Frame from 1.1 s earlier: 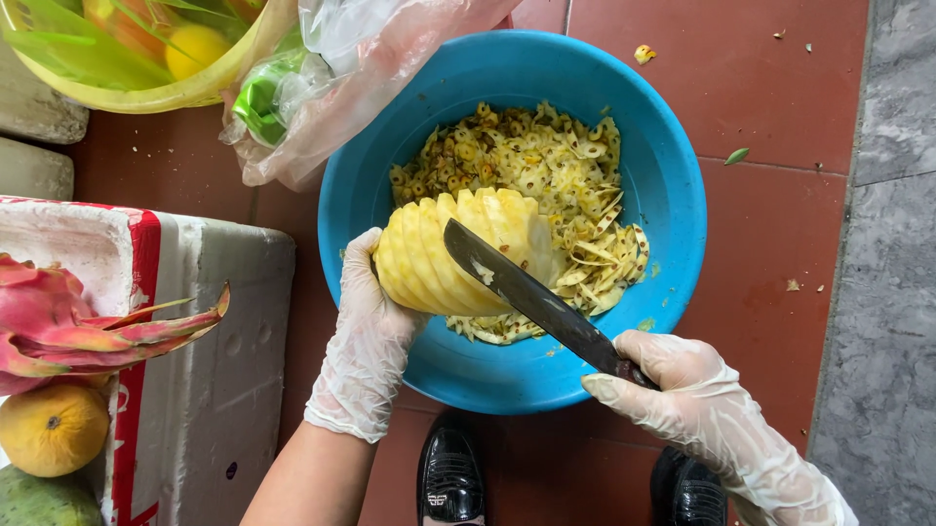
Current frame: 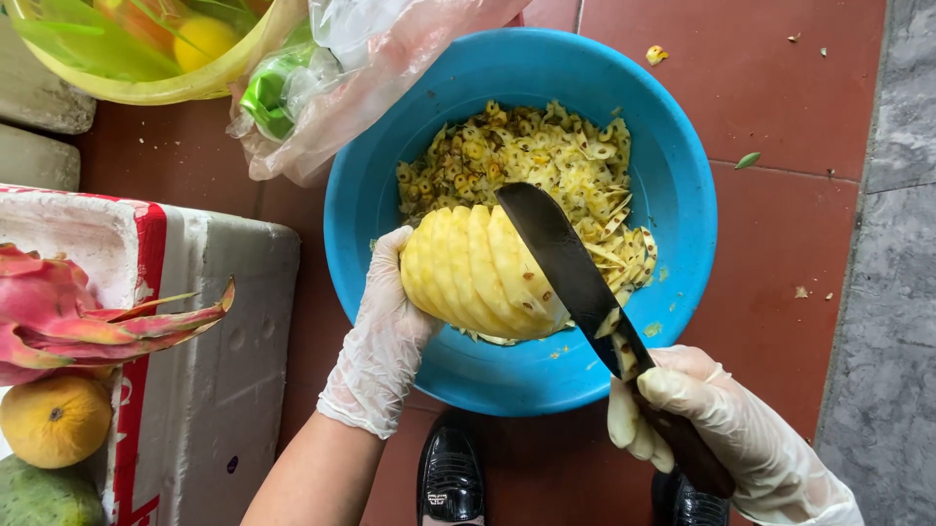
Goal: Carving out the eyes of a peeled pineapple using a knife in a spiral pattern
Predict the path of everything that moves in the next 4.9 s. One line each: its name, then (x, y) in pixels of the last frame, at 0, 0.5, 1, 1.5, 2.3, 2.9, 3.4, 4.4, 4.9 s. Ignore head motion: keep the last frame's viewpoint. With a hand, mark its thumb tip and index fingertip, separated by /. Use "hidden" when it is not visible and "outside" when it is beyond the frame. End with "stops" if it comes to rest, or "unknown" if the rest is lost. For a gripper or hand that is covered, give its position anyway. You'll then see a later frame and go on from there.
peeled yellow pineapple: (483, 272) (486, 275) (500, 288) (452, 238) (457, 249) (456, 259) (465, 270) (444, 271) (443, 273)
dark knife with wooden handle: (611, 336) (609, 340) (591, 332) (636, 318) (737, 307) (795, 340) (792, 377) (764, 336) (770, 274)
left hand: (416, 230)/(430, 226) (411, 228)/(422, 227) (416, 228)/(426, 228) (370, 223)/(393, 215) (374, 228)/(390, 220) (370, 230)/(381, 225) (382, 238)/(386, 235) (356, 241)/(369, 233) (351, 241)/(365, 233)
right hand: (640, 376)/(620, 438) (637, 379)/(624, 435) (606, 362)/(601, 424) (642, 347)/(627, 397) (723, 323)/(758, 329) (838, 368)/(808, 365) (800, 354)/(761, 409) (820, 347)/(749, 296) (820, 265)/(740, 239)

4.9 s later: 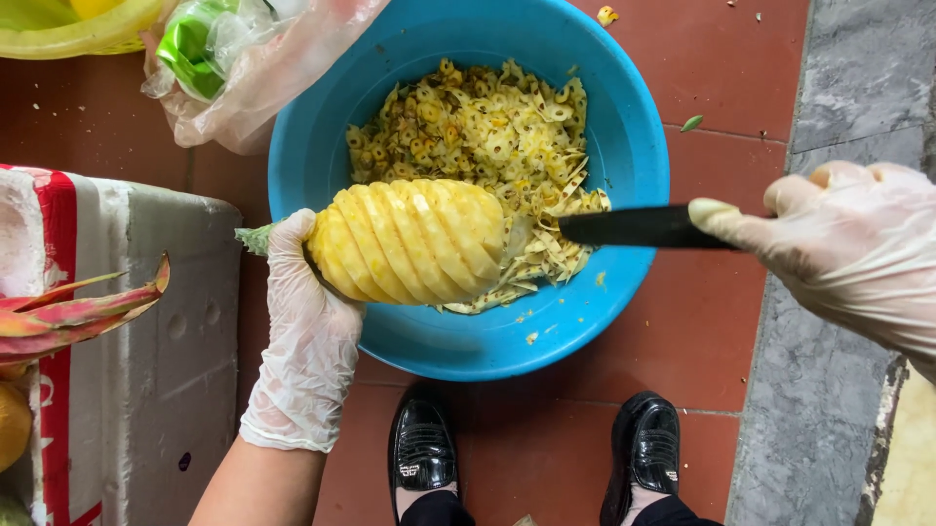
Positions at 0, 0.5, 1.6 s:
dark knife with wooden handle: (724, 228) (676, 305) (683, 224)
right hand: (768, 217)/(697, 196) (720, 296)/(632, 279) (706, 276)/(681, 195)

